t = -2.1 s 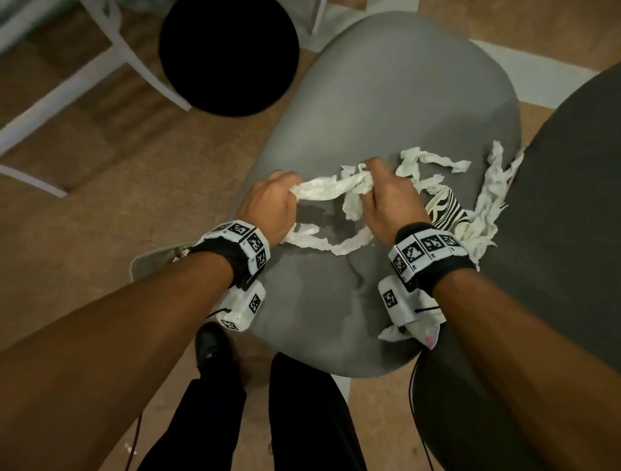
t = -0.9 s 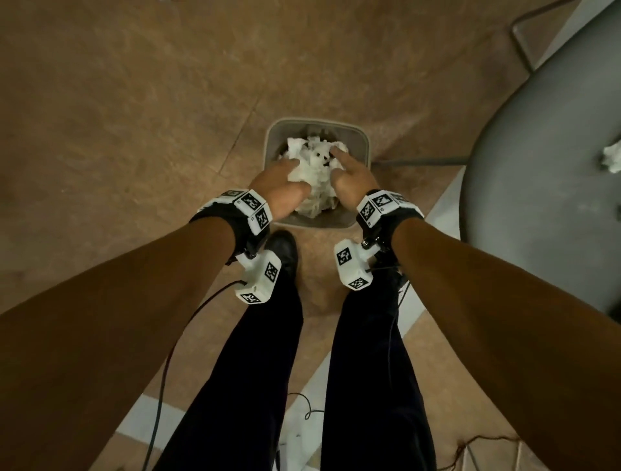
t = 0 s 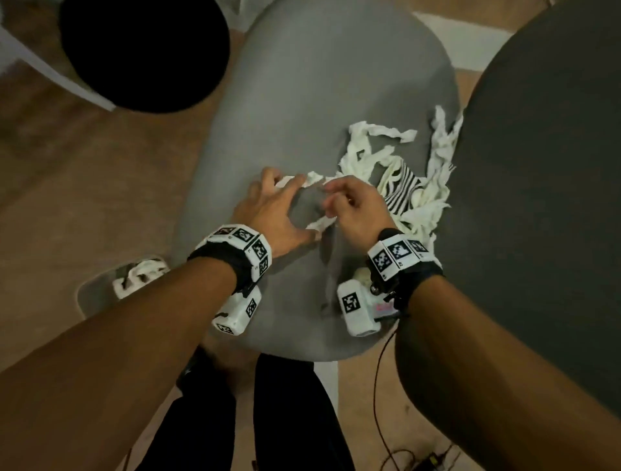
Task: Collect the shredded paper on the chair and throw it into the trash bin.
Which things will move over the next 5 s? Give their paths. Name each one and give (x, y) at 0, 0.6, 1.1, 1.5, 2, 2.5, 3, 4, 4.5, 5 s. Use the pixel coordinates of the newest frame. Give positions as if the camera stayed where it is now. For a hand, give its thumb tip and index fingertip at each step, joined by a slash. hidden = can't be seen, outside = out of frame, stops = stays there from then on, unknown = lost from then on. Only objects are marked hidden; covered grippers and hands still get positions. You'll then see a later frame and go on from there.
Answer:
large bunch of shredded white paper: (432, 185) (441, 145) (407, 170) (400, 146) (290, 204) (127, 302) (147, 295) hidden hidden hidden
short twisted paper strip: (303, 180) (326, 178) (343, 177) (321, 185) (229, 232) (80, 328) (106, 328) hidden hidden hidden
zebra-striped paper cup: (401, 187) (401, 187) (401, 187) (401, 187) (401, 187) (401, 187) (401, 187) (401, 187) (374, 178) (364, 183)
left hand: (321, 234)/(305, 181) (358, 183)/(355, 165) (322, 181)/(329, 164) (291, 180)/(307, 182) (209, 227)/(226, 225) (98, 321)/(108, 311) (131, 327)/(129, 318) (139, 252)/(148, 242) (363, 220)/(382, 182) (346, 193)/(357, 168)
right hand: (338, 199)/(323, 192) (441, 158)/(442, 129) (406, 155)/(403, 149) (436, 114)/(419, 104) (312, 171)/(297, 167) (127, 268)/(108, 275) (141, 294)/(136, 282) (171, 269)/(169, 257) (409, 181)/(402, 174) (431, 154)/(427, 153)

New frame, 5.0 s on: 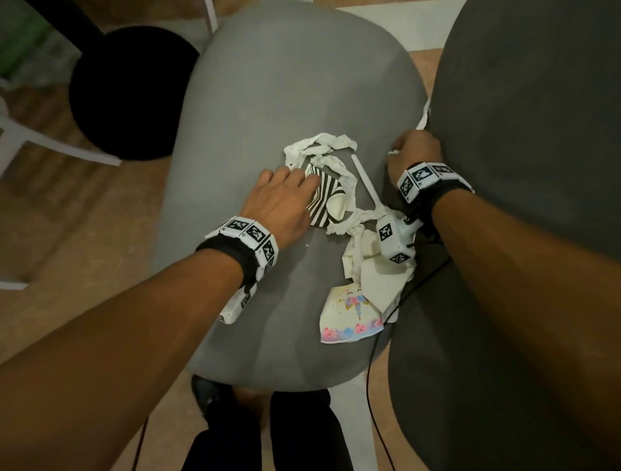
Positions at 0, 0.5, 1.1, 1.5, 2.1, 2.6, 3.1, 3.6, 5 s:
zebra-striped paper cup: (326, 197) (324, 197) (230, 239) (104, 338) (120, 374) (129, 357) (141, 355) hidden hidden
colorful unicorn paper cup: (350, 315) (350, 315) (350, 315) (350, 315) (350, 315) (350, 315) (350, 315) (350, 315) (197, 317)
thin twisted paper strip: (423, 118) (376, 132) (240, 176) (108, 267) (100, 334) (132, 306) hidden hidden hidden
crumpled white tissue: (360, 251) (360, 251) (360, 251) (360, 251) (360, 251) (360, 251) (360, 251) (360, 251) (225, 265)
left hand: (306, 210)/(314, 183) (291, 216)/(299, 211) (226, 254)/(219, 237) (86, 336)/(102, 330) (110, 381)/(121, 373) (120, 370)/(114, 354) (156, 375)/(154, 355) (99, 321)/(112, 300) (211, 288)/(200, 277)
right hand: (397, 152)/(396, 151) (346, 192)/(357, 174) (241, 214)/(237, 209) (111, 296)/(111, 288) (109, 350)/(100, 351) (138, 342)/(140, 338) (155, 368)/(157, 356) (112, 316)/(109, 304) (221, 249)/(222, 246)

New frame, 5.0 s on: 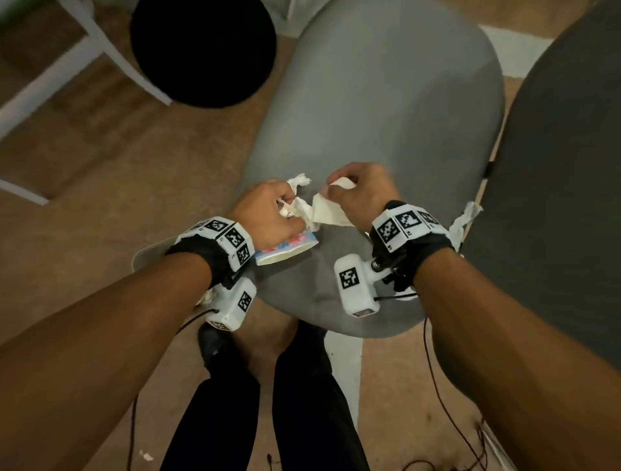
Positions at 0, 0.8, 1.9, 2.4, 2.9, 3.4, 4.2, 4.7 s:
colorful unicorn paper cup: (287, 245) (174, 308) stops
crumpled white tissue: (315, 206) (169, 276) (194, 277) (194, 277) (194, 277) (194, 277) hidden hidden
crushed white paper piece: (424, 235) (424, 235) (424, 235) (392, 219) (398, 212) (401, 229) (232, 243) (169, 280)
long crumpled paper strip: (464, 221) (464, 221) (464, 221) (464, 221) (452, 222) (424, 234) (255, 222) (202, 260)
left hand: (301, 223)/(292, 211) (167, 295)/(146, 281) (155, 265)/(160, 241) (376, 268)/(393, 217) (377, 246)/(392, 229) (424, 277)/(416, 251) (233, 251)/(239, 239) (180, 304)/(181, 277)
right hand: (324, 187)/(325, 185) (175, 262)/(179, 263) (175, 250)/(167, 248) (414, 255)/(410, 241) (423, 238)/(430, 234) (428, 230)/(428, 256) (240, 241)/(244, 236) (182, 279)/(187, 266)

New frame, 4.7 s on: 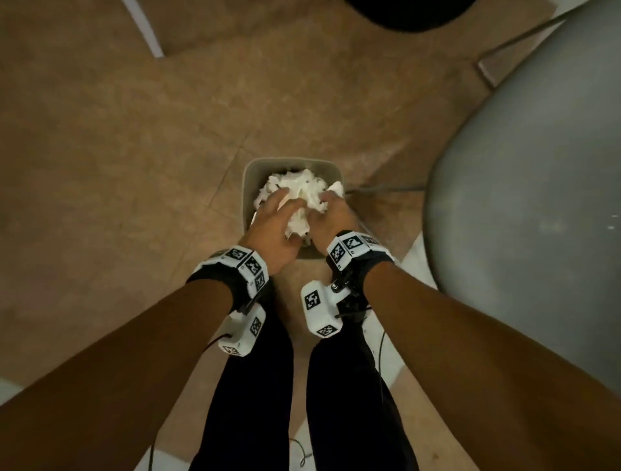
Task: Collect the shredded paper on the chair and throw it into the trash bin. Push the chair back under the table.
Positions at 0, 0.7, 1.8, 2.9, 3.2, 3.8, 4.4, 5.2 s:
left hand: (294, 238)/(305, 206) (245, 214)/(241, 188) outside outside outside outside unknown
right hand: (308, 209)/(314, 196) (293, 250)/(281, 219) outside outside outside outside outside unknown

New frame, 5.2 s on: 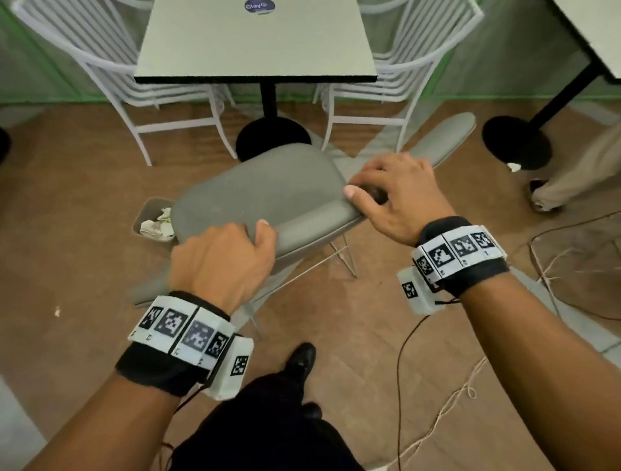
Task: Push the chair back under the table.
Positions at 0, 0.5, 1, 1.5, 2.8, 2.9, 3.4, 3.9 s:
left hand: (261, 219)/(242, 252) (257, 225)/(242, 258) (219, 235)/(197, 263) (175, 259)/(162, 281) (160, 99)/(148, 115) (162, 89)/(149, 104) (163, 37)/(154, 53) (177, 33)/(166, 50)
right hand: (349, 188)/(351, 188) (379, 165)/(396, 181) (363, 192)/(388, 211) (364, 232)/(392, 245) (322, 94)/(338, 114) (322, 84)/(338, 105) (307, 38)/(321, 57) (317, 27)/(328, 50)

